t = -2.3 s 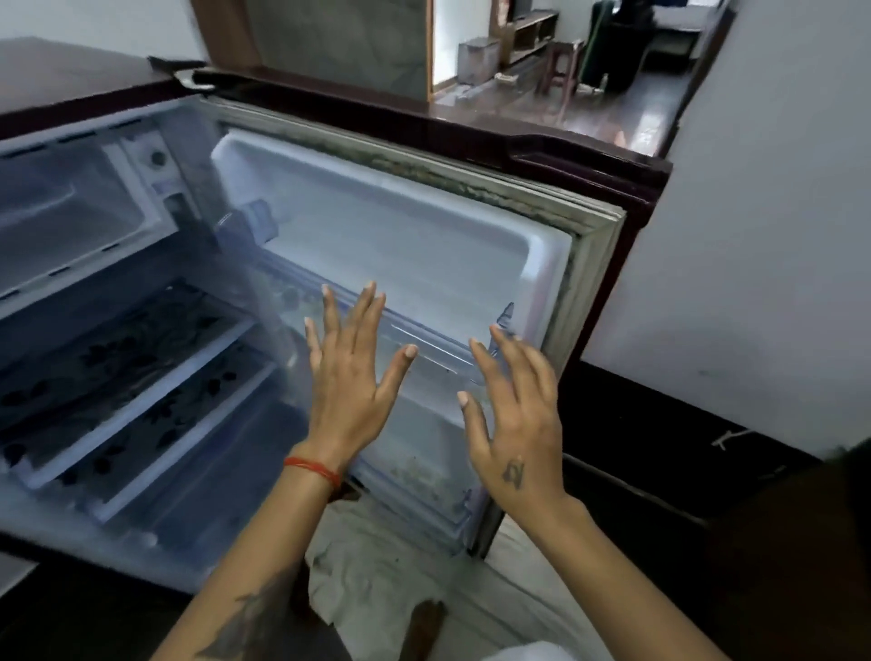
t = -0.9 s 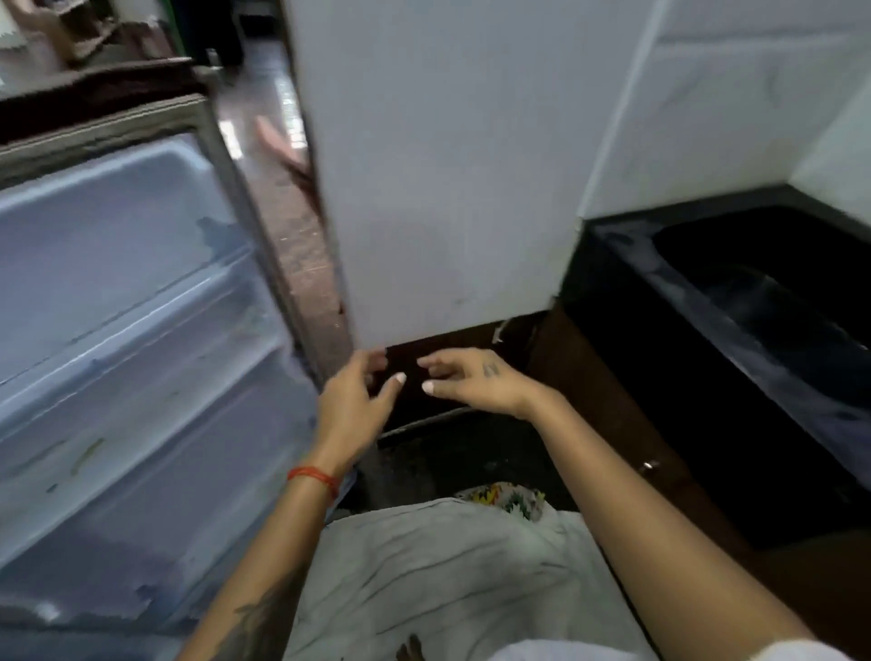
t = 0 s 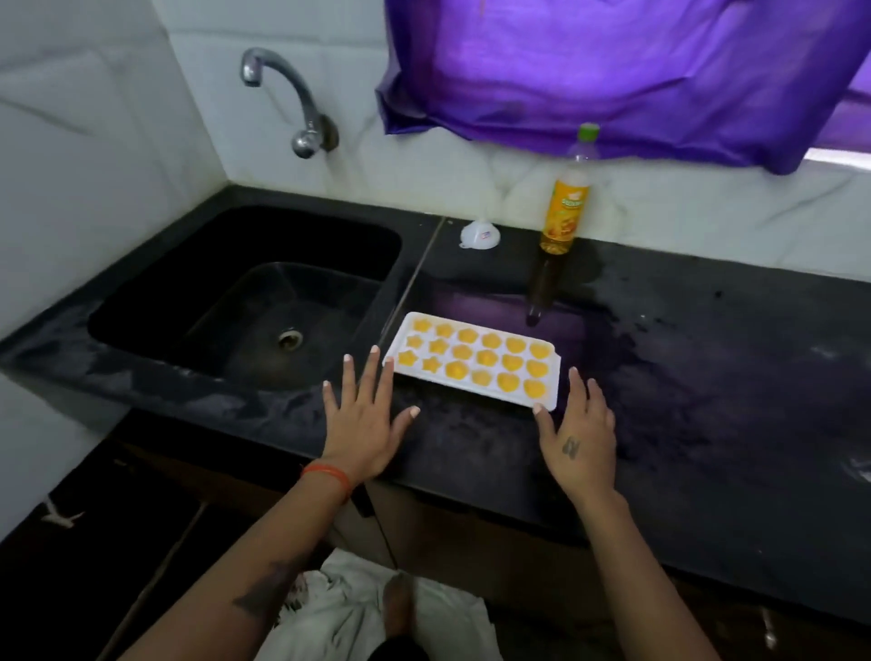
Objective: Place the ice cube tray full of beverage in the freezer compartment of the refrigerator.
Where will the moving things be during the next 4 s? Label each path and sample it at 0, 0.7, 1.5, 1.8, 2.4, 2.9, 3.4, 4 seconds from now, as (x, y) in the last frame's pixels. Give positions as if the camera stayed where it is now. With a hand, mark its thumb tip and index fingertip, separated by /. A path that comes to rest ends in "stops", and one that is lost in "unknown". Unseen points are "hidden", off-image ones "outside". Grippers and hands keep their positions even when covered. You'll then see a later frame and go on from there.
white ice cube tray with orange beverage: (474, 358) (471, 355) (341, 426) (212, 576) outside hidden hidden hidden
left hand: (421, 405)/(386, 358) (399, 340)/(401, 341) (229, 468)/(231, 463) outside unknown
right hand: (541, 404)/(576, 372) (551, 375)/(551, 386) (433, 388)/(436, 394) (323, 477)/(329, 482) outside unknown

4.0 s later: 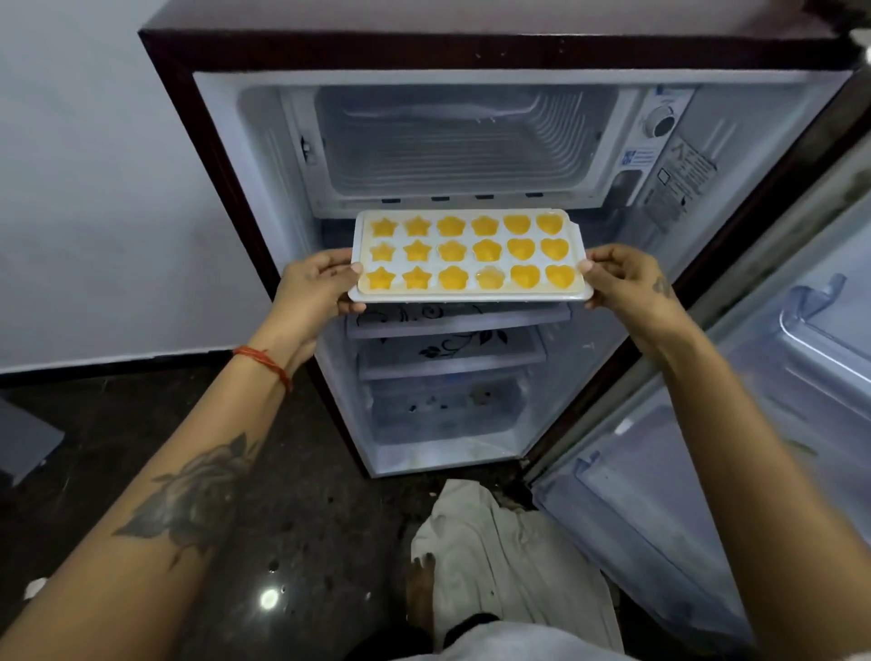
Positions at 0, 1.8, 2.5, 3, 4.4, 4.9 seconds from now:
white ice cube tray with orange beverage: (470, 253) (449, 155) stops
maroon refrigerator door: (769, 402) (769, 402) (769, 402) (769, 402) (769, 402) (636, 407)
left hand: (362, 265)/(359, 252) (377, 184)/(376, 184) (466, 402)/(450, 371) (533, 595)/(530, 549) outside unknown
right hand: (579, 261)/(574, 261) (550, 156)/(540, 171) (520, 417)/(530, 387) outside/(710, 641) outside unknown

